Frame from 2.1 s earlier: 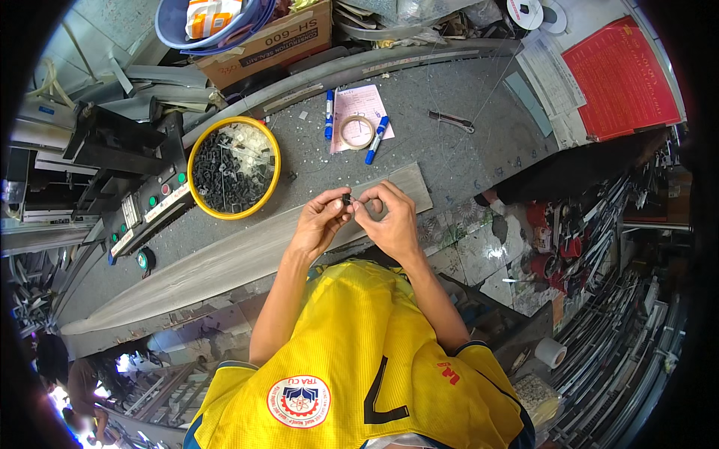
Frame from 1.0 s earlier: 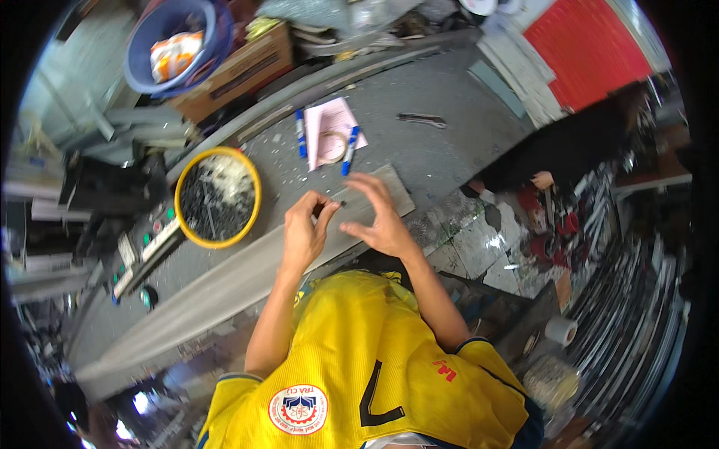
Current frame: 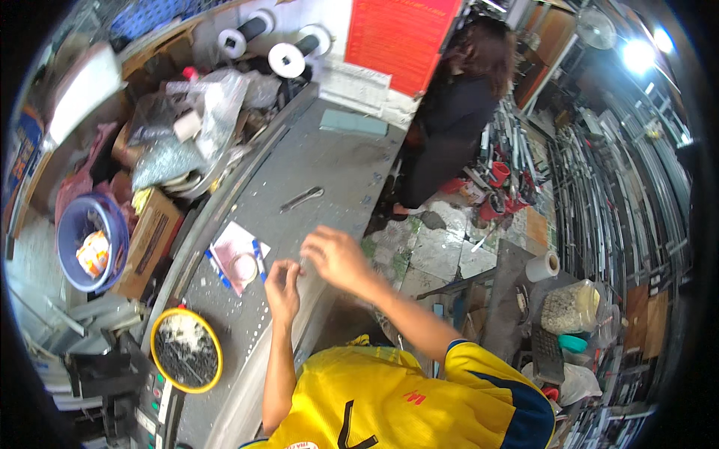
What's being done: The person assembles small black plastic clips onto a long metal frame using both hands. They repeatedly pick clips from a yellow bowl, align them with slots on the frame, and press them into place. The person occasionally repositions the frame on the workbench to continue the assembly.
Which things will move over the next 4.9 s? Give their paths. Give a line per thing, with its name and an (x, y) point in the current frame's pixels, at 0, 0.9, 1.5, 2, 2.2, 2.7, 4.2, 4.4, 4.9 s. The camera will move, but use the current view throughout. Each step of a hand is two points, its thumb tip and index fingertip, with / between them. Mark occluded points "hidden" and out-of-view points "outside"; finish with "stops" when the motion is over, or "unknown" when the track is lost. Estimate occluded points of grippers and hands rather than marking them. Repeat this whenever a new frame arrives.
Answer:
small black plastic clip: hidden (308, 267) (293, 275) stops
right hand: (305, 252)/(308, 247) (315, 246)/(320, 244) (299, 279)/(300, 275) (295, 269)/(295, 266) (294, 272)/(291, 266) (292, 271)/(290, 266) (301, 268)/(300, 263) (298, 273)/(296, 267) (295, 273)/(294, 268)

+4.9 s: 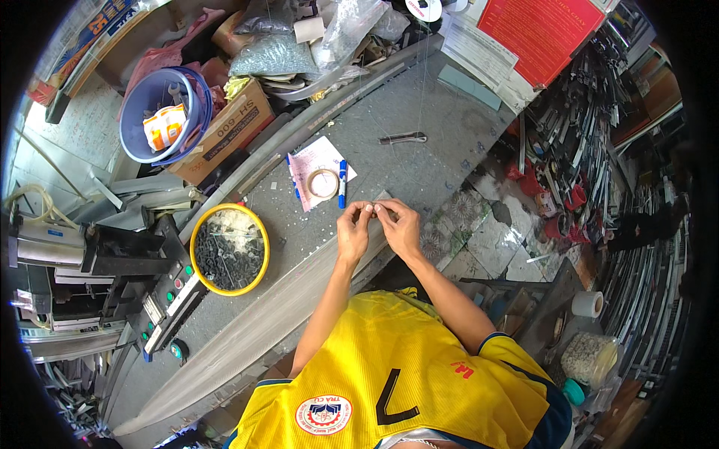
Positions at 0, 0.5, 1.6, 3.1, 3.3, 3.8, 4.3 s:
left hand: (370, 205)/(373, 207) (371, 204)/(371, 207) (367, 208)/(370, 208) (382, 247)/(386, 235) (379, 246)/(383, 237) (377, 252)/(385, 238) (371, 263)/(388, 246)
right hand: (377, 207)/(377, 202) (378, 208)/(380, 202) (378, 204)/(380, 200) (422, 244)/(423, 245) (432, 234)/(434, 234) (410, 272)/(412, 271) (401, 259)/(401, 256)

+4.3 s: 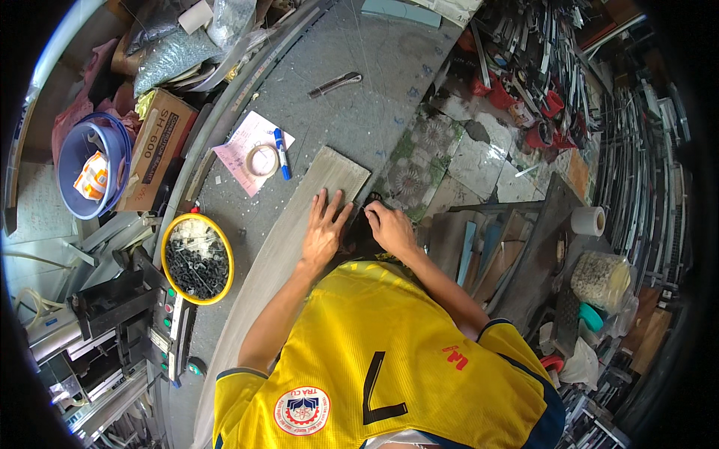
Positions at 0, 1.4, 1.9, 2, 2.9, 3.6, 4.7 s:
long gray pleated mesh strip: (247, 309) (249, 306) (247, 299) (245, 297) (244, 295) (248, 309) (277, 281)
left hand: (339, 225)/(350, 203) (342, 207)/(338, 204) (341, 204)/(337, 201) (343, 203)/(339, 200) (350, 196)/(345, 195) (302, 185)/(299, 182) (296, 185)/(296, 184)
right hand: (367, 213)/(368, 210) (352, 204)/(357, 204) (349, 202)/(350, 204) (349, 202)/(350, 204) (349, 199)/(352, 201) (379, 201)/(384, 200) (392, 175)/(394, 172)

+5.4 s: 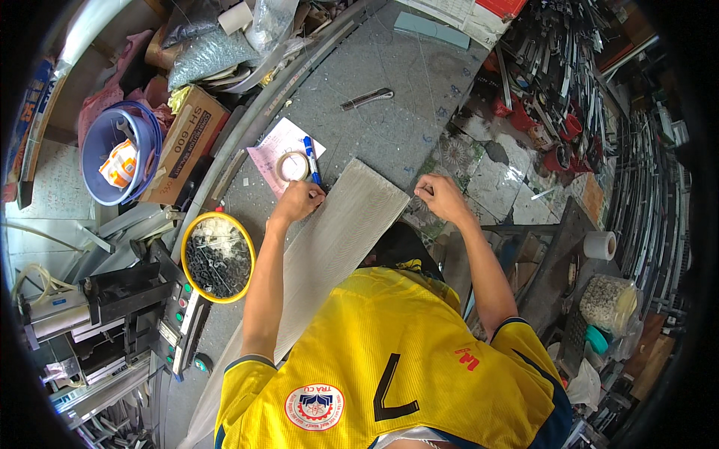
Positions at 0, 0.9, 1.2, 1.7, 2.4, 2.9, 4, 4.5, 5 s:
long gray pleated mesh strip: (292, 286) (290, 299) (295, 294) (291, 287) (281, 268) (269, 300) (259, 340) stops
left hand: (319, 200)/(321, 196) (311, 191)/(304, 182) (310, 198)/(307, 180) (320, 185)/(312, 174) (313, 172)/(313, 173) (360, 224)/(328, 182) (361, 211)/(339, 187) (367, 204)/(345, 182) (334, 258)/(302, 240)
right hand: (416, 192)/(420, 190) (325, 181)/(326, 175) (320, 170)/(326, 173) (324, 167)/(328, 173) (320, 168)/(322, 173) (417, 182)/(430, 183) (457, 151)/(457, 160) (429, 129)/(438, 127) (303, 165)/(313, 164)

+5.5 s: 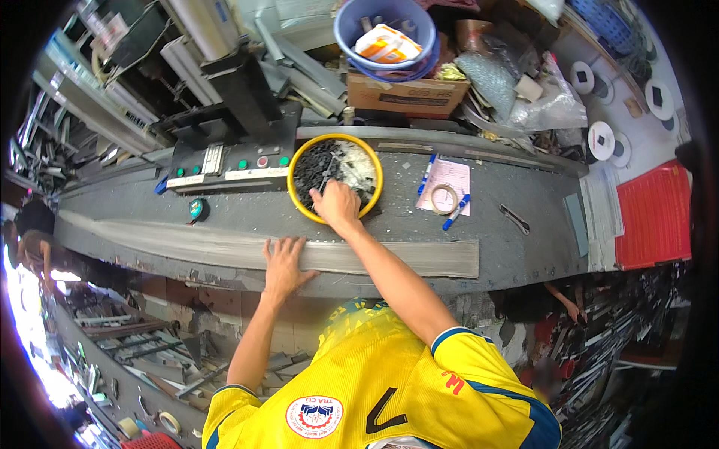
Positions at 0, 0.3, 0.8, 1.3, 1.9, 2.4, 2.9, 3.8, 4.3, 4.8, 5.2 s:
long gray pleated mesh strip: (247, 250) (247, 250) (225, 230) (221, 222) (224, 222) (236, 232) (232, 228) (232, 226) (235, 231) (241, 230) (242, 231)
long thin metal needle: hidden (330, 165) (309, 231) (289, 305) (263, 294) (230, 290) (265, 284) (281, 249) (279, 263) (285, 271) (282, 278)
left hand: (315, 274)/(304, 238) (268, 268)/(255, 232) (234, 247)/(222, 228) (239, 238)/(230, 224) (237, 233)/(233, 224) (236, 237)/(231, 229) (236, 234)/(231, 227) (234, 235)/(229, 224) (239, 248)/(231, 226) (280, 253)/(284, 223) (280, 250)/(283, 228)
right hand: (314, 192)/(328, 194) (323, 182)/(331, 185) (370, 257)/(371, 254) (294, 302)/(293, 299) (270, 286)/(269, 288) (240, 286)/(237, 286) (276, 288)/(277, 290) (281, 252)/(285, 254) (279, 264)/(281, 266) (280, 274)/(286, 267) (281, 286)/(288, 284)

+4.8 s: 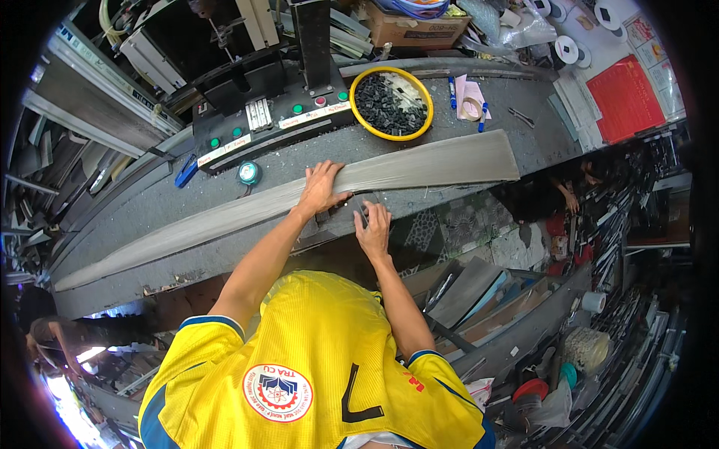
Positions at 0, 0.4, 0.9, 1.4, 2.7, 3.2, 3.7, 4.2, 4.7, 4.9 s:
long gray pleated mesh strip: (279, 200) (282, 199) (280, 198) (281, 197) (276, 202) (282, 199) (297, 194) (301, 195) (335, 174) (335, 174)
left hand: (347, 195)/(342, 164) (345, 192)/(342, 169) (344, 191)/(341, 170) (345, 187)/(340, 169) (344, 191)/(339, 169) (340, 190)/(337, 169) (339, 194)/(333, 170) (339, 200)/(333, 175) (350, 165)/(345, 147) (391, 124)/(389, 106)
right hand: (356, 214)/(363, 203) (369, 220)/(374, 216) (370, 229)/(373, 230) (365, 223)/(369, 224) (352, 203)/(357, 203) (344, 199)/(349, 202) (342, 203)/(347, 202) (378, 157)/(383, 155) (396, 123)/(401, 119) (395, 117)/(396, 119)

